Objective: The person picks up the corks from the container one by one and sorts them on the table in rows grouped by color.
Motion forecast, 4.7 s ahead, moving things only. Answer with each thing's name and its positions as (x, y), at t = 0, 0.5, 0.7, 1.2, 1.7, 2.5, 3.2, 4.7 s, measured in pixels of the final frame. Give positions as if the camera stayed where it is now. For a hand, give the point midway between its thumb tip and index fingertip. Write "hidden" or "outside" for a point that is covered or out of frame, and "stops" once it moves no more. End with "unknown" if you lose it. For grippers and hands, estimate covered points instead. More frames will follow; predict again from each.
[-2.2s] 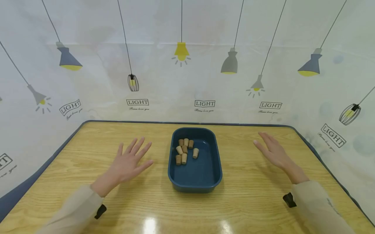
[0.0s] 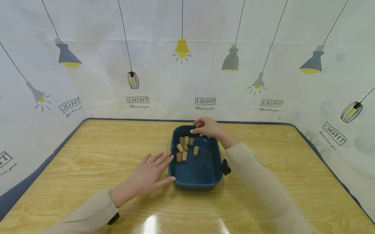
dark brown cork: (192, 142) (192, 142) (192, 142) (192, 142) (191, 142) (191, 141) (192, 132) (225, 136)
right hand: (192, 127) (190, 133) (192, 135) (192, 138) (192, 140) (192, 140) (191, 132) (223, 136)

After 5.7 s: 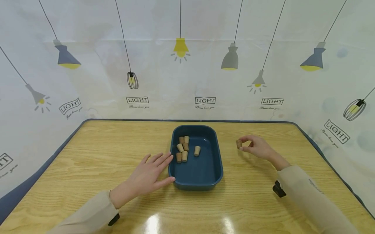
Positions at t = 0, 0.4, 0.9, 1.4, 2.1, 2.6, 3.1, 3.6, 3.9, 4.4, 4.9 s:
right hand: (238, 142) (236, 141) (236, 141) (236, 142) (230, 132) (216, 126) (200, 128) (187, 129) (186, 131) (184, 135) (186, 142)

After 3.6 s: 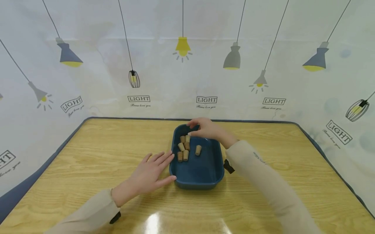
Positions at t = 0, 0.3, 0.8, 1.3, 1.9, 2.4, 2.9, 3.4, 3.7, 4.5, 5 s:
dark brown cork: (187, 146) (187, 146) (187, 146) (187, 146) (187, 146) (188, 146) (187, 142) (186, 137) (190, 135) (209, 129) (227, 130)
right hand: (188, 129) (187, 130) (185, 134) (188, 141) (189, 144) (188, 144) (187, 140) (187, 135) (190, 134) (208, 128) (226, 130)

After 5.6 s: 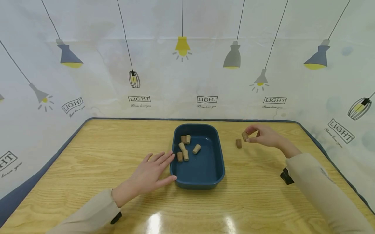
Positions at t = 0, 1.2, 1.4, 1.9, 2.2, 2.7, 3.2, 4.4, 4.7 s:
dark brown cork: (245, 136) (253, 143) (250, 143) stops
right hand: (243, 135) (250, 141) (248, 141) (247, 140) (247, 140) (245, 133) (228, 125) (178, 134) (178, 133)

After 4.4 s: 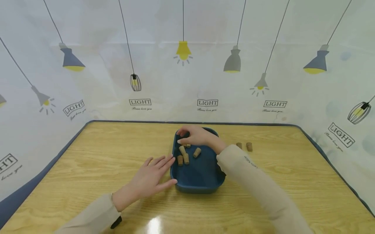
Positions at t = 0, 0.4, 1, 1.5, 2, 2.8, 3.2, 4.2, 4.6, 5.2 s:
dark brown cork: (184, 142) (184, 142) (184, 142) (184, 142) (184, 142) (184, 141) (185, 136) (210, 131) (226, 132) (244, 135)
right hand: (178, 136) (179, 136) (183, 139) (184, 141) (184, 142) (184, 140) (185, 135) (209, 131) (224, 132) (241, 134)

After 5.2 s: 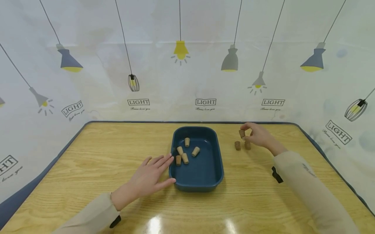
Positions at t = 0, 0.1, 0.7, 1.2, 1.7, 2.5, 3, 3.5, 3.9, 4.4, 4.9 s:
dark brown cork: (242, 133) (246, 135) (256, 141) (258, 146) stops
right hand: (240, 132) (244, 133) (253, 140) (255, 143) (255, 142) (237, 138) (217, 141) (199, 146) (189, 145) (182, 147) (180, 150)

